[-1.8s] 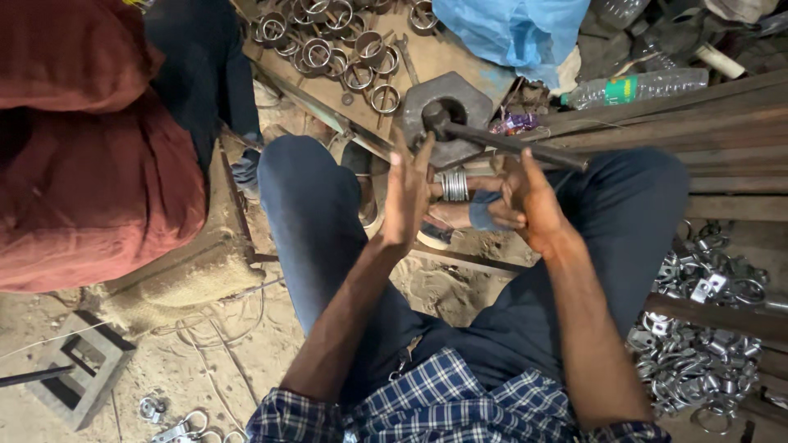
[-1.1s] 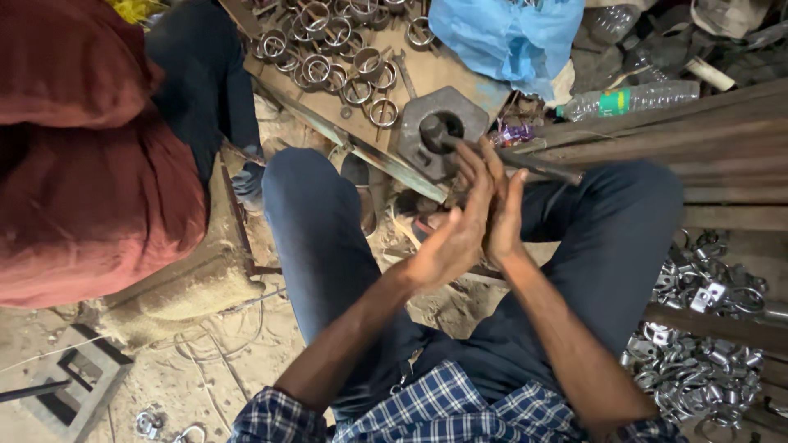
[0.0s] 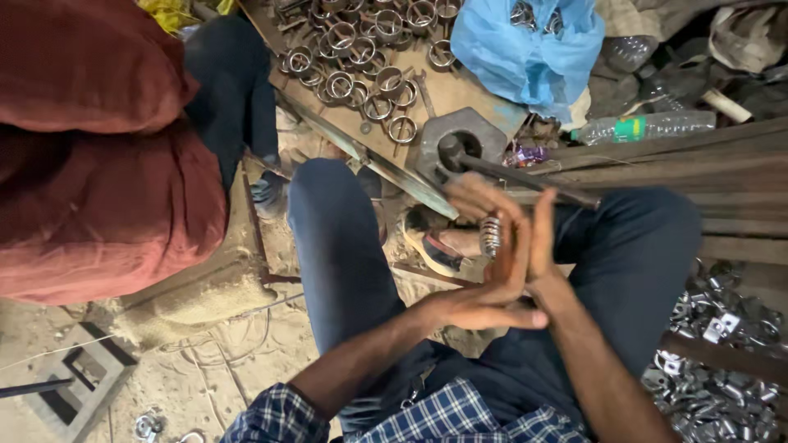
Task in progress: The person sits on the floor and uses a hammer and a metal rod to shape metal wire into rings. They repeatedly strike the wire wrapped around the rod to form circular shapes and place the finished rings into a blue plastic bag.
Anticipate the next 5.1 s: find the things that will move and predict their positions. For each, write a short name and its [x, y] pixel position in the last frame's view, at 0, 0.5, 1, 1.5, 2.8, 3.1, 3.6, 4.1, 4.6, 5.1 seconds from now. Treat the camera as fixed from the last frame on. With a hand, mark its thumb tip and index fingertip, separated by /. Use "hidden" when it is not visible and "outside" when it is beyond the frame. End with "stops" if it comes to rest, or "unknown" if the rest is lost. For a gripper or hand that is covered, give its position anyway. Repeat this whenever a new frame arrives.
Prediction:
stack of shiny metal rings: [491, 234] [486, 238] [468, 207] [463, 214] [477, 228] [480, 231] [479, 235] [477, 240] [478, 239] [464, 207]
left hand: [537, 313]/[523, 291] [545, 312]/[521, 270] [421, 186]/[467, 162] [421, 182]/[479, 175] [437, 184]/[448, 156] [431, 180]/[450, 159] [433, 182]/[465, 163] [433, 184]/[471, 165] [459, 214]/[467, 166] [435, 193]/[458, 176]
right hand: [556, 190]/[469, 180] [526, 194]/[462, 193] [490, 232]/[510, 170] [444, 314]/[431, 255] [479, 244]/[477, 210] [482, 251]/[480, 208] [480, 255]/[478, 219] [479, 260]/[472, 221] [477, 262]/[474, 218] [500, 226]/[506, 181]

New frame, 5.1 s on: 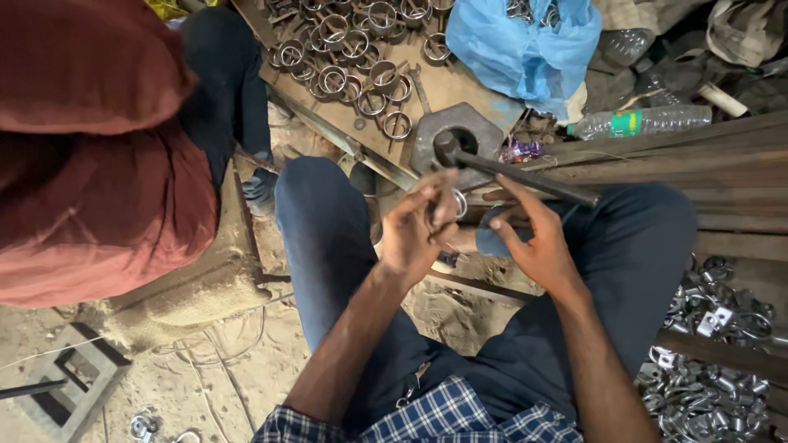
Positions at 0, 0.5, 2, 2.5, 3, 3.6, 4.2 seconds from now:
stack of shiny metal rings: [457, 204] [440, 214] [488, 233] [495, 242] [497, 253] [462, 223] [450, 229]
left hand: [427, 191]/[451, 173] [491, 250]/[481, 247] [461, 219]/[479, 255] [434, 204]/[477, 250] [427, 213]/[495, 236] [453, 203]/[468, 203] [450, 205]/[464, 205]
right hand: [494, 223]/[500, 177] [495, 218]/[488, 200] [481, 251]/[468, 213] [503, 249]/[490, 248] [513, 260]/[498, 263] [469, 236]/[476, 223] [465, 249]/[467, 218]

